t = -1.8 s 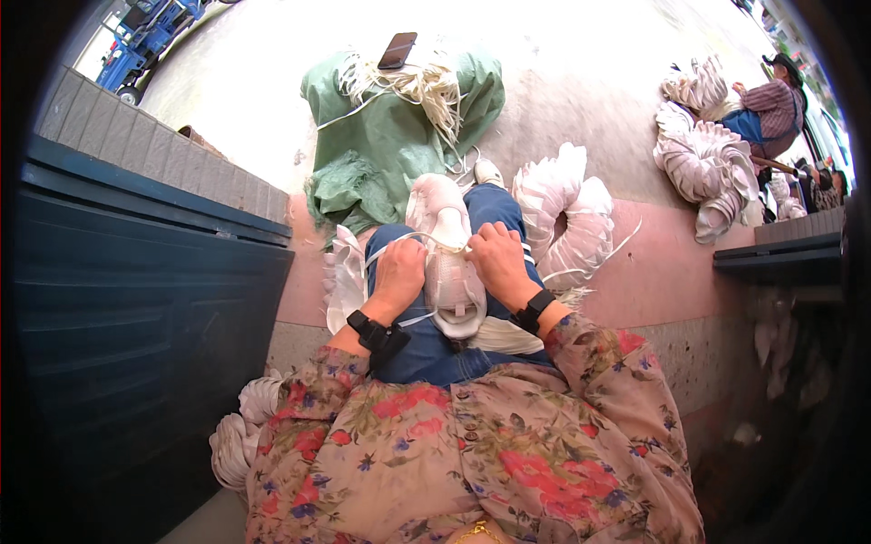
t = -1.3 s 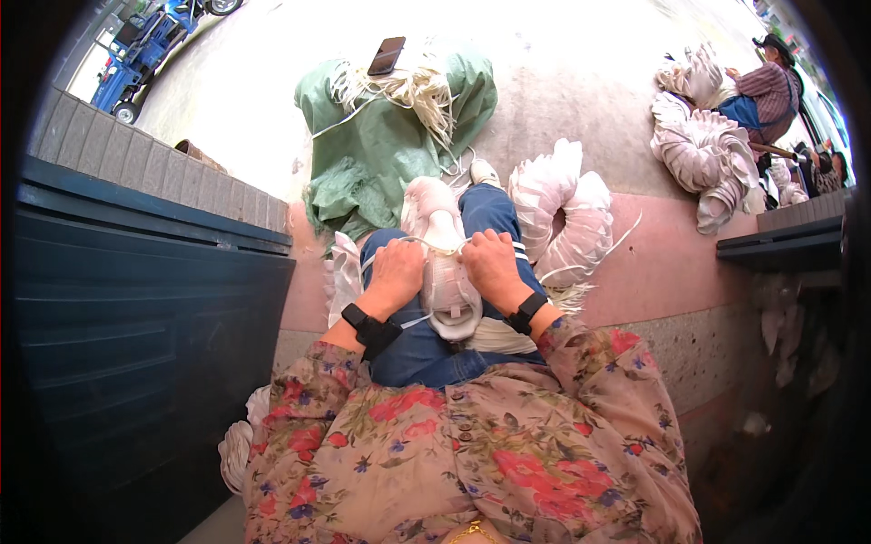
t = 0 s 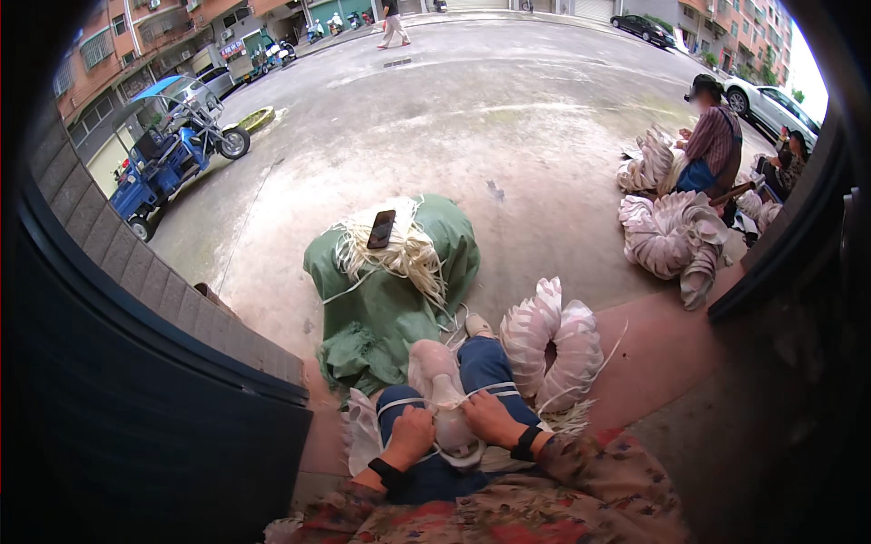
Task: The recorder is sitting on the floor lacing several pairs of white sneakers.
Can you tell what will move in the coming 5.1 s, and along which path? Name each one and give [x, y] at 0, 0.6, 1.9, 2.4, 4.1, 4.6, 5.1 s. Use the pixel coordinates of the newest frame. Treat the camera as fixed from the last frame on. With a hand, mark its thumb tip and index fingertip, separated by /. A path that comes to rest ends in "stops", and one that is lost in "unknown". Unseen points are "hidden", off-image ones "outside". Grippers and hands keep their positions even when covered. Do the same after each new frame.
white flat shoelace: [446, 404] [461, 399] [571, 374] [449, 400] [499, 365] [440, 405] [448, 410]
left hand: [430, 427]/[428, 422] [455, 407]/[457, 402] [480, 393]/[484, 382] [434, 407]/[432, 403] [460, 389]/[463, 386] [250, 384]/[253, 392] [410, 410]/[416, 419]
right hand: [470, 417]/[467, 409] [467, 414]/[466, 407] [806, 228]/[799, 217] [467, 388]/[465, 389] unknown

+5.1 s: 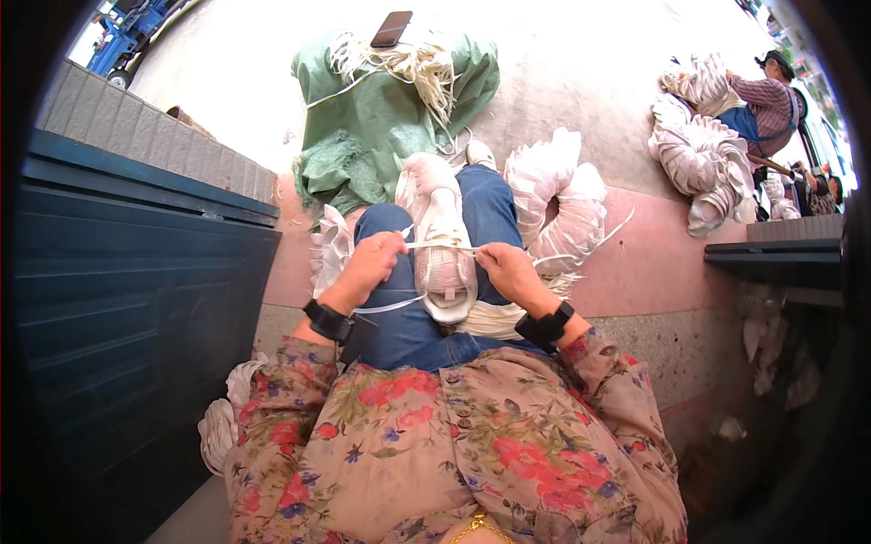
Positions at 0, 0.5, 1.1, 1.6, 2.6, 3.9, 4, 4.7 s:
left hand: [395, 237]/[401, 250] [416, 256]/[416, 256] [412, 241]/[410, 243] [425, 246]/[421, 248] [431, 253]/[420, 253] [437, 253]/[432, 254] [437, 255]/[432, 257] [444, 259]/[439, 258]
right hand: [479, 260]/[478, 260] [469, 258]/[471, 258] [467, 256]/[467, 258] [468, 254]/[475, 255] [473, 256]/[474, 251] [466, 252]/[465, 251] [465, 251]/[464, 248] [455, 264]/[457, 249]

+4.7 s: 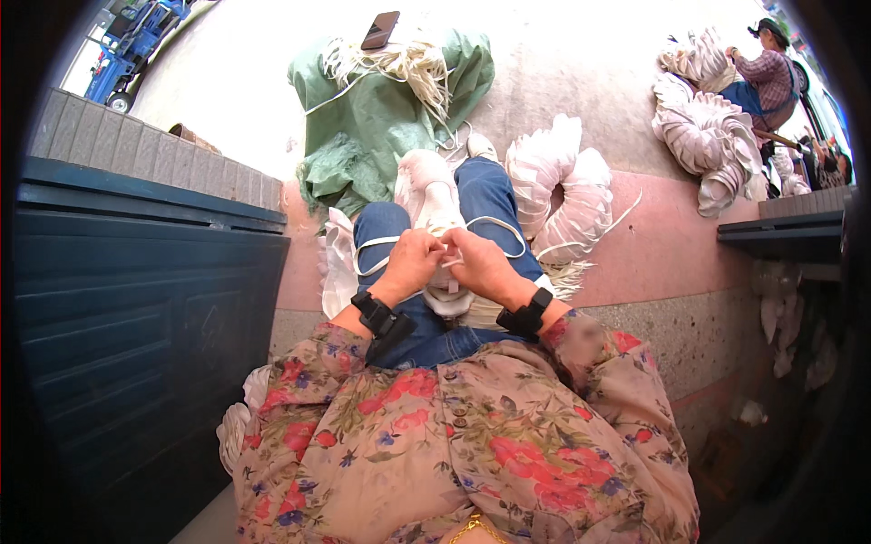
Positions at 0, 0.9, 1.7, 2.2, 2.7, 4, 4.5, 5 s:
white flat shoelace: [442, 239] [444, 237] [442, 235] [439, 239] [437, 242] [412, 238] [398, 246] [401, 250]
left hand: [442, 254]/[438, 253] [444, 250]/[434, 223] [436, 270]/[439, 262] [434, 269]/[433, 259] [422, 264]/[429, 254] [338, 225]/[342, 222] [225, 224]/[220, 213] [210, 223]/[214, 218]
right hand: [452, 258]/[453, 243] [465, 259]/[458, 234] [466, 234]/[472, 231] [461, 250]/[462, 250] [452, 248]/[445, 239] [475, 220]/[470, 219] [481, 214]/[479, 210] [466, 255]/[469, 246]

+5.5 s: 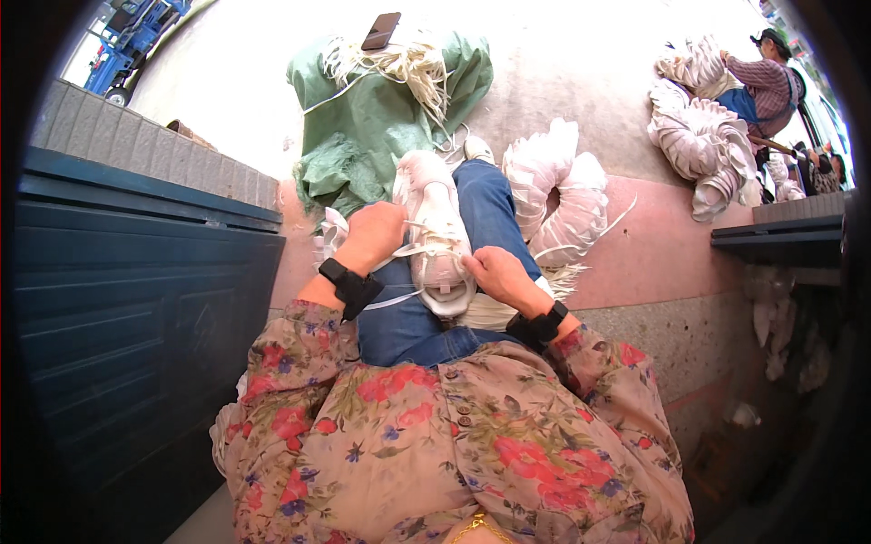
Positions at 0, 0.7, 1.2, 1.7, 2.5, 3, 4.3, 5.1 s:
white flat shoelace: [426, 242] [454, 250] [458, 247] [455, 246] [455, 249] [452, 250] [437, 245] [445, 247]
left hand: [405, 229]/[395, 221] [405, 251]/[398, 256] [421, 226]/[416, 220] [398, 222]/[393, 213] [415, 248]/[405, 256] [390, 248]/[385, 254] [407, 255]/[407, 257] [426, 262]/[414, 258]
right hand: [467, 259]/[476, 269] [652, 262]/[643, 269] [630, 238]/[625, 258] [630, 228]/[625, 243] [697, 246]/[690, 257] [711, 250]/[702, 258] [471, 259]/[472, 254] [480, 256]/[487, 254]

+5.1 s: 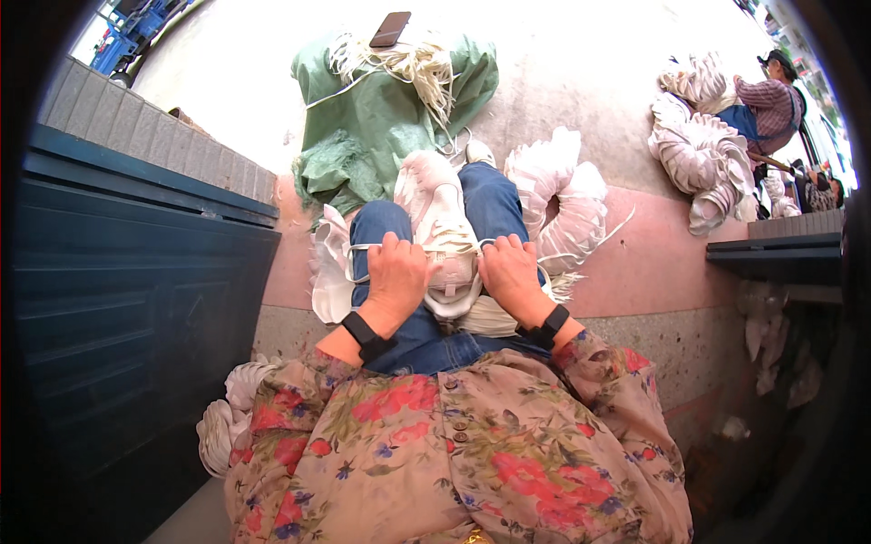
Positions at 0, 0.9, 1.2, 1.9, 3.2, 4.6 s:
white flat shoelace: [449, 250] [482, 253] [478, 245] [458, 234] [425, 247] [443, 249]
left hand: [429, 265]/[418, 260] [482, 244]/[485, 226] [478, 240]/[481, 218] [461, 219]/[462, 217] [408, 241]/[411, 220] [403, 216]/[404, 202]
right hand: [484, 261]/[490, 259] [479, 265]/[492, 265] [476, 267]/[483, 263] [467, 268]/[466, 258] [436, 261]/[430, 253] [474, 258]/[480, 266]

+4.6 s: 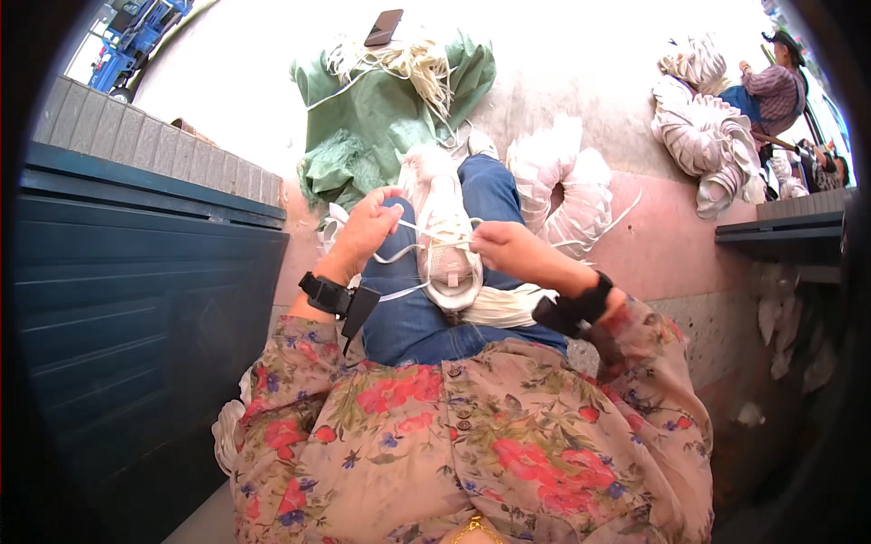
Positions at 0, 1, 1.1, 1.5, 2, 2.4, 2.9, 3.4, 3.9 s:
white flat shoelace: [441, 239] [485, 220] [480, 210] [446, 235] stops
left hand: [400, 210]/[401, 196] [482, 258]/[491, 251] [475, 240]/[478, 241] [287, 177]/[301, 177] [398, 257]/[396, 246] [392, 252]/[381, 257] [401, 263]/[401, 259] [407, 256]/[407, 257] [422, 260]/[422, 259]
right hand: [470, 246]/[477, 254] [599, 112]/[568, 125] [599, 93]/[567, 109] [625, 135]/[618, 155] [648, 174]/[638, 171] [658, 180]/[647, 174] [482, 254]/[485, 254] [470, 265]/[470, 266] [469, 256]/[481, 258]

